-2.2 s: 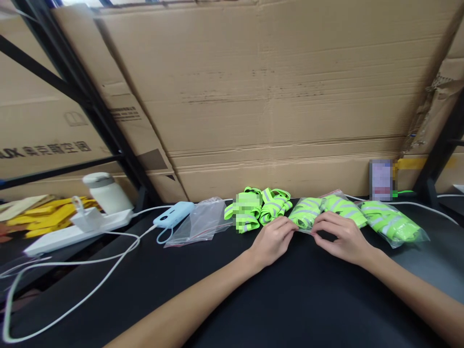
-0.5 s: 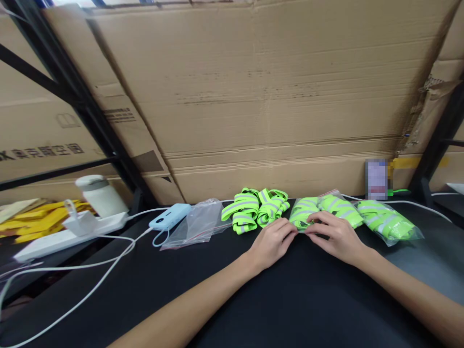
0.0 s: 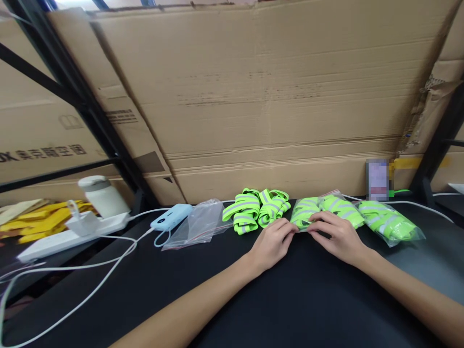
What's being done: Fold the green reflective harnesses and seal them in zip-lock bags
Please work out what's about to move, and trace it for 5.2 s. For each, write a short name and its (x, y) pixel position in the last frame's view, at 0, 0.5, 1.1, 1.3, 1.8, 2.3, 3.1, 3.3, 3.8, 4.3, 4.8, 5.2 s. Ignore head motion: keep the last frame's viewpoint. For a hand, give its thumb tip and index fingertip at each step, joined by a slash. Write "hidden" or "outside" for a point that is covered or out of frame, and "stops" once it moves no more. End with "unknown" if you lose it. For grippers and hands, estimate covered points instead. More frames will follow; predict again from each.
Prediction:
green reflective harness in zip-lock bag: (305, 213) (306, 213) (307, 212) (306, 211) (307, 212) (305, 213) (303, 214) (303, 214) (302, 222) (305, 214) (306, 226) (305, 222)
left hand: (293, 231)/(299, 234) (292, 232)/(300, 232) (290, 231)/(300, 229) (290, 230)/(300, 231) (292, 234)/(301, 232) (290, 232)/(297, 235) (298, 235)/(299, 237) (298, 235)/(300, 236) (299, 234)/(297, 209) (297, 226)/(290, 227) (293, 224)/(288, 210) (291, 224)/(284, 236)
right hand: (313, 229)/(309, 232) (314, 227)/(309, 229) (315, 225)/(311, 228) (315, 224)/(312, 227) (314, 227)/(311, 229) (313, 229)/(307, 230) (311, 233)/(305, 235) (312, 231)/(306, 234) (317, 224)/(313, 223) (320, 217)/(324, 194) (311, 222)/(321, 191) (307, 238)/(301, 219)

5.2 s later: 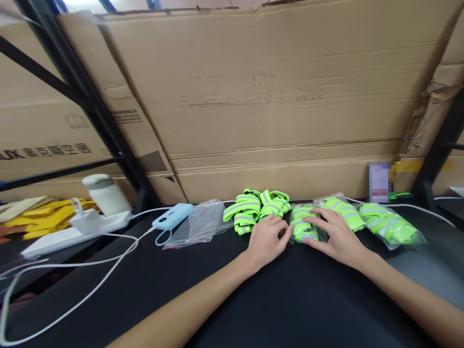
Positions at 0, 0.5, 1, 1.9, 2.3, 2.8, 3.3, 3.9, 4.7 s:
green reflective harness in zip-lock bag: (305, 223) (310, 212) (311, 211) (315, 208) stops
green reflective harness with black buckle: (274, 204) (274, 204) (274, 204) (278, 210) (277, 215) (276, 226) (275, 226) (274, 220) (274, 219)
left hand: (292, 225)/(285, 237) (272, 220)/(265, 199) (268, 216)/(267, 204) (270, 213)/(263, 224) (266, 208)/(264, 208) (277, 233)/(276, 214) (269, 215)/(266, 207) (263, 217)/(267, 207) (249, 205)/(249, 200)
right hand: (307, 239)/(302, 220) (318, 225)/(307, 213) (315, 224)/(310, 215) (297, 230)/(285, 222) (290, 246)/(284, 219) (286, 252)/(279, 230) (279, 264)/(273, 242) (287, 251)/(280, 240) (314, 219)/(297, 223)

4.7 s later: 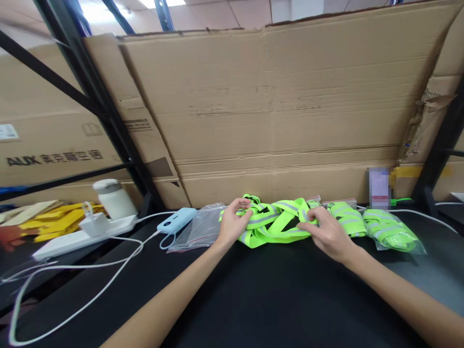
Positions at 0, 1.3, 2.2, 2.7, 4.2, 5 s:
green reflective harness with black buckle: (276, 222) (301, 234) (314, 226) (304, 216) (293, 232) (290, 236)
left hand: (251, 210)/(251, 204) (272, 246)/(282, 237) (296, 253)/(294, 247) (299, 261)/(293, 225) (263, 212)/(266, 231) (257, 207)/(260, 226)
right hand: (315, 223)/(298, 227) (314, 187)/(313, 184) (324, 148)/(327, 147) (303, 176)/(297, 154) (297, 262)/(280, 227) (309, 279)/(305, 252)

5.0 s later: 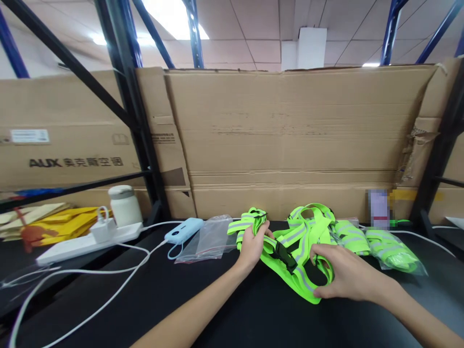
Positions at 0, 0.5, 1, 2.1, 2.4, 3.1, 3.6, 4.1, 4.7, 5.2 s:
green reflective harness with black buckle: (301, 249) (298, 257) (298, 264) (299, 244) (303, 242) (302, 244) (301, 244) (302, 245) (305, 244) (307, 241)
left hand: (270, 220)/(271, 238) (265, 223)/(264, 227) (277, 242)/(263, 248) (295, 249)/(284, 236) (298, 266)/(294, 255) (295, 278)/(297, 261) (290, 277)/(291, 263) (291, 277)/(291, 264) (294, 277)/(293, 264) (297, 276)/(296, 260)
right hand: (320, 293)/(315, 266) (350, 319)/(360, 318) (322, 255)/(334, 262) (301, 278)/(296, 257) (303, 276)/(300, 261) (311, 280)/(326, 268) (312, 273)/(322, 260) (322, 258)/(334, 259) (339, 258)/(337, 254) (348, 236)/(337, 215)

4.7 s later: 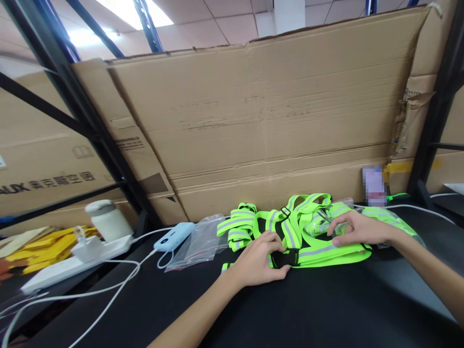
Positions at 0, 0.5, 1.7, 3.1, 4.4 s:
green reflective harness with black buckle: (296, 235) (297, 232) (295, 235) (293, 244) (292, 238)
left hand: (288, 269)/(286, 255) (290, 268)/(289, 252) (299, 256)/(290, 250) (285, 283)/(277, 274) (283, 245)/(282, 229)
right hand: (331, 245)/(331, 240) (340, 221)/(328, 200) (299, 251)/(304, 255) (305, 279)/(293, 253) (296, 270)/(287, 260)

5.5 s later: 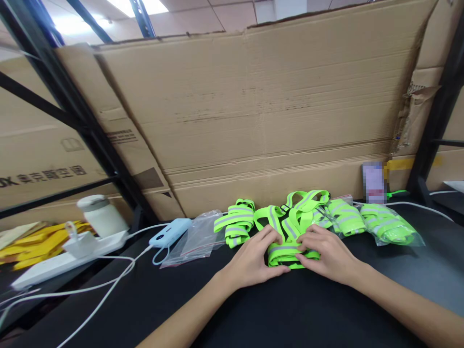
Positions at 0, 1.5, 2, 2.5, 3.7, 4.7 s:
green reflective harness with black buckle: (290, 234) (292, 237) (295, 253) (295, 279) (296, 286) (296, 295)
left hand: (289, 269)/(282, 248) (284, 252)/(282, 246) (279, 244)/(280, 253) (275, 245)/(286, 237) (274, 234)/(276, 226) (293, 242)/(284, 228)
right hand: (299, 254)/(301, 257) (305, 260)/(289, 241) (308, 277)/(292, 262) (308, 309)/(287, 285) (311, 315)/(293, 292) (324, 337)/(292, 302)

